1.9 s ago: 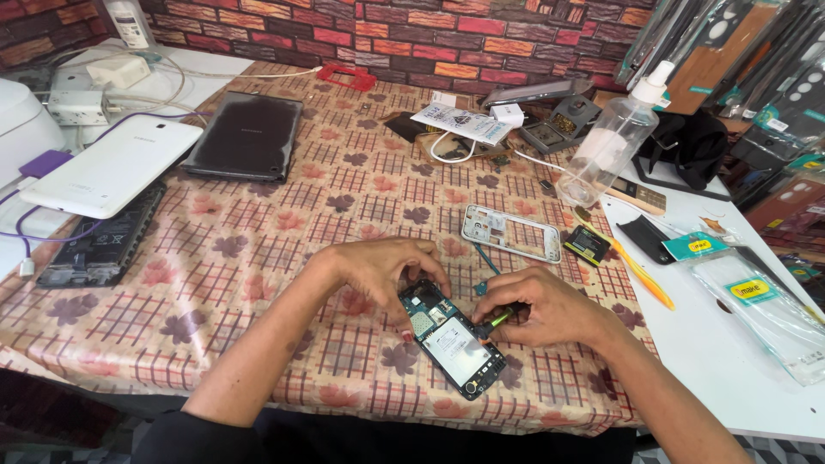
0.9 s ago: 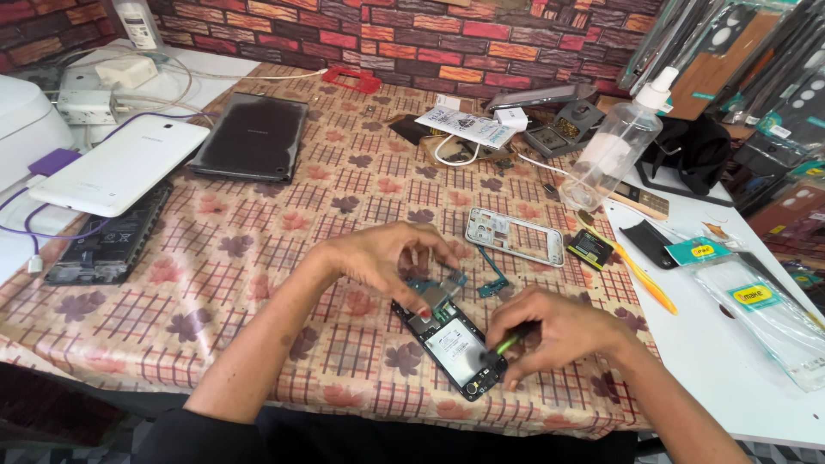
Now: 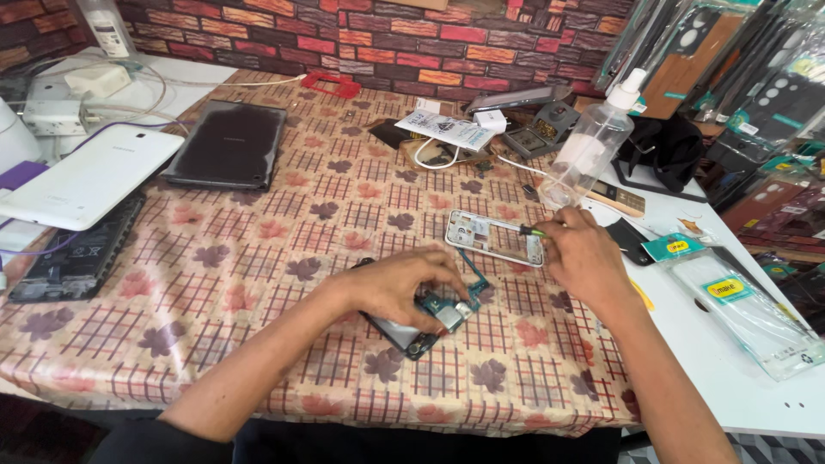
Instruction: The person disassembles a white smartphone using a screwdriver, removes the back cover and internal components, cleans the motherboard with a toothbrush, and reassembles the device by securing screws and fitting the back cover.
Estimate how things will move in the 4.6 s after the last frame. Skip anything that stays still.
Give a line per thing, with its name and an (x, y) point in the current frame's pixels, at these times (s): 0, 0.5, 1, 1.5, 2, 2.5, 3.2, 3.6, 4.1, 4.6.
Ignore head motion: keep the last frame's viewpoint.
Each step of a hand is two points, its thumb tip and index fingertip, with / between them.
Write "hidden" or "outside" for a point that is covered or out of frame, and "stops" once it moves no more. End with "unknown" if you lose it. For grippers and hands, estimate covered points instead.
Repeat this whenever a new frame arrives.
teal motherboard: (447, 309) (437, 341) (448, 345) (442, 340) stops
green and black screwdriver: (536, 232) (581, 225) (584, 239) (588, 245) stops
yellow-orange toothbrush: (642, 296) (642, 296) (620, 262) (605, 239) (585, 216) (514, 300) (496, 304) (493, 300) (498, 307) (489, 301)
left hand: (435, 339)/(462, 298) (417, 364)/(450, 337) (446, 354)/(443, 323) (438, 369)/(438, 332) (402, 345)/(445, 329) (411, 335)/(445, 311) (419, 341)/(463, 291) (418, 342)/(461, 302) (420, 341)/(455, 302) (401, 340)/(450, 304)
right hand: (549, 244)/(539, 228) (583, 243)/(591, 224) (583, 251)/(595, 242) (613, 257)/(615, 249) (578, 234)/(579, 218) (525, 308)/(511, 294) (525, 314)/(512, 301) stops

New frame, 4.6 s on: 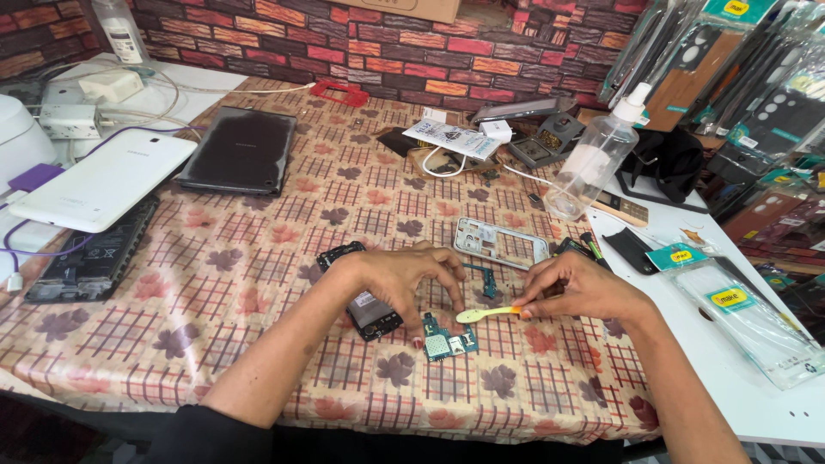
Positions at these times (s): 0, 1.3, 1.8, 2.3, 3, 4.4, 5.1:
teal motherboard: (449, 342) (456, 348) (455, 347) (456, 347) (454, 350) (453, 349) (458, 364)
yellow-orange toothbrush: (513, 309) (535, 332) (536, 331) (537, 332) (531, 334) (515, 330) (510, 324)
left hand: (408, 346)/(457, 311) (420, 331)/(443, 317) (420, 333)/(444, 317) (419, 330)/(442, 316) (421, 334)/(445, 319) (416, 332)/(441, 320) (416, 341)/(450, 317)
right hand: (531, 321)/(519, 308) (552, 340)/(534, 327) (553, 335)/(535, 324) (552, 336)/(535, 325) (546, 340)/(528, 327) (529, 336)/(514, 323) (525, 330)/(511, 317)

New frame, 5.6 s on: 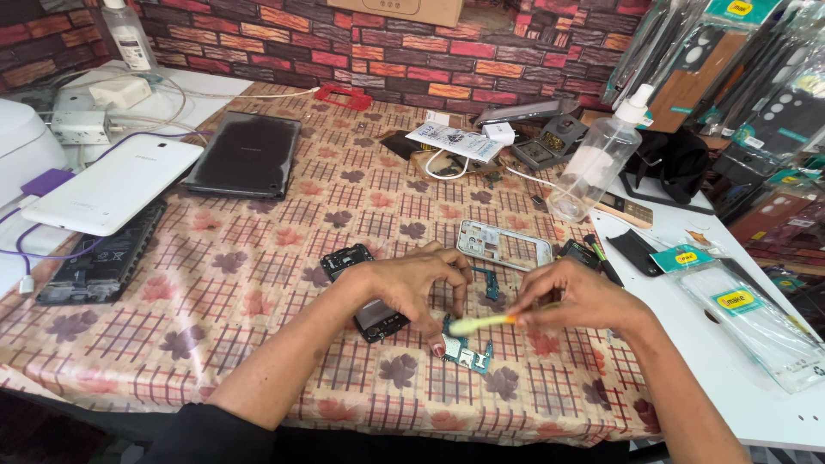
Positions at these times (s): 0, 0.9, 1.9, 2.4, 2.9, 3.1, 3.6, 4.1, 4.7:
teal motherboard: (464, 352) (466, 340) (469, 342) (464, 330) (463, 331) (465, 336) stops
yellow-orange toothbrush: (508, 318) (494, 302) (501, 310) (489, 307) (491, 311) (497, 315) (502, 326) (515, 312) (498, 314)
left hand: (422, 344)/(447, 313) (433, 351)/(456, 303) (437, 346)/(457, 305) (436, 347)/(447, 304) (432, 343)/(452, 307) (424, 335)/(449, 311) (432, 319)/(456, 312) stops
right hand: (523, 326)/(511, 312) (509, 312)/(498, 301) (517, 321)/(507, 308) (502, 317)/(493, 305) (503, 320)/(493, 308) (513, 323)/(503, 311) (516, 328)/(507, 318) (527, 325)/(517, 310) (512, 326)/(505, 316)

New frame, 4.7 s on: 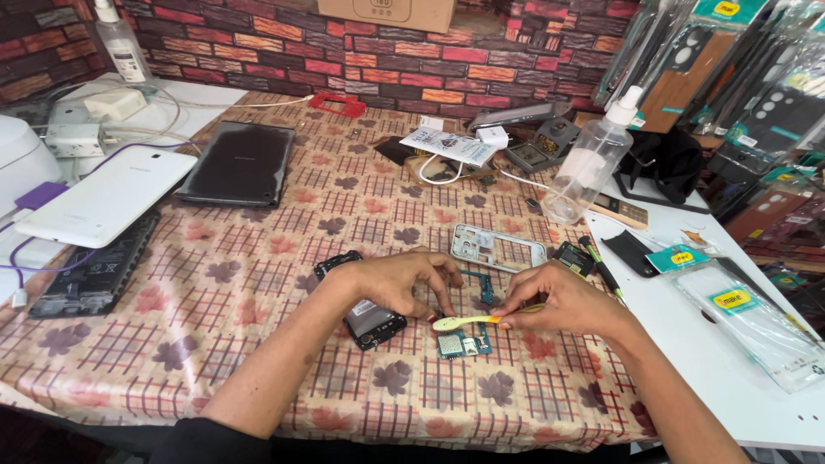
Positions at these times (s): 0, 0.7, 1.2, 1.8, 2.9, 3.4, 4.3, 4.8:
teal motherboard: (462, 343) (462, 342) (460, 338) (462, 335) (458, 321) (456, 321) stops
yellow-orange toothbrush: (494, 318) (506, 318) (495, 308) (487, 320) (484, 297) (483, 305) (494, 299) (504, 297)
left hand: (425, 322)/(448, 318) (441, 330)/(445, 319) (420, 353)/(455, 308) (423, 354)/(458, 308) (435, 354)/(454, 303) (426, 344)/(442, 300) stops
right hand: (508, 330)/(500, 319) (522, 329)/(513, 317) (508, 323)/(503, 313) (499, 326)/(492, 316) (494, 309)/(488, 296) (497, 312)/(489, 301) (510, 312)/(502, 299) (521, 309)/(510, 294)

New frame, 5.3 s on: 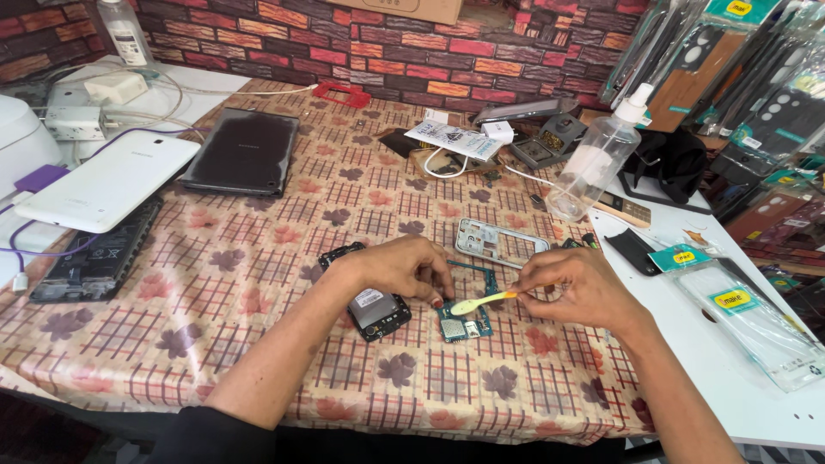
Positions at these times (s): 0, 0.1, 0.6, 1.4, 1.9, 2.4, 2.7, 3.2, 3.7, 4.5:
teal motherboard: (463, 324) (463, 324) (461, 323) (459, 325) (443, 326) stops
yellow-orange toothbrush: (508, 294) (504, 294) (496, 317) (490, 321) (472, 319) (513, 324) (502, 321) (494, 320) (521, 318) (511, 311)
right hand: (526, 305)/(518, 292) (523, 305)/(515, 291) (511, 317)/(504, 309) (505, 327)/(499, 318) (488, 323)/(483, 315) (529, 330)/(518, 318) (518, 329)/(513, 319) (508, 328)/(501, 319) (540, 323)/(524, 312) (529, 316)/(517, 305)

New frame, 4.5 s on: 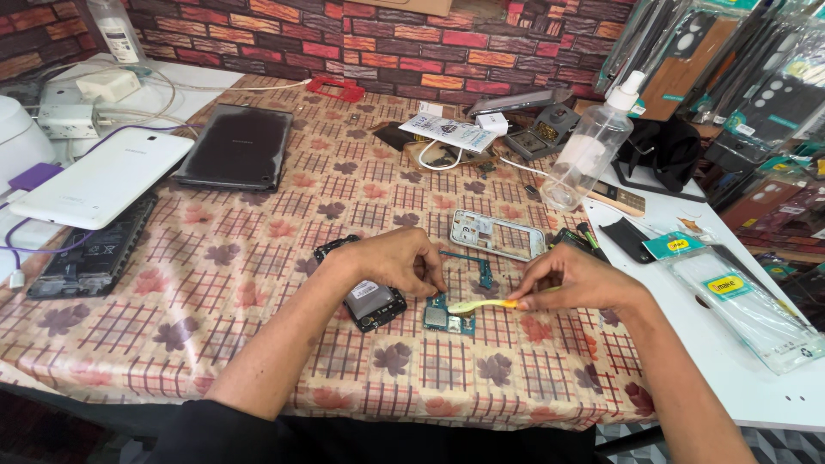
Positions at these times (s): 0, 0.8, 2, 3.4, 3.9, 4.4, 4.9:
yellow-orange toothbrush: (509, 303) (511, 247) (504, 288) (498, 298) (473, 296) (474, 294) (479, 304)
left hand: (428, 296)/(439, 290) (435, 317)/(446, 285) (418, 326)/(448, 289) (415, 320)/(451, 289) (431, 293)/(451, 289) stops
right hand: (527, 307)/(515, 297) (526, 256)/(517, 242) (523, 300)/(515, 287) (512, 306)/(506, 296) (490, 305)/(485, 293) (488, 308)/(481, 299) (496, 312)/(488, 303)

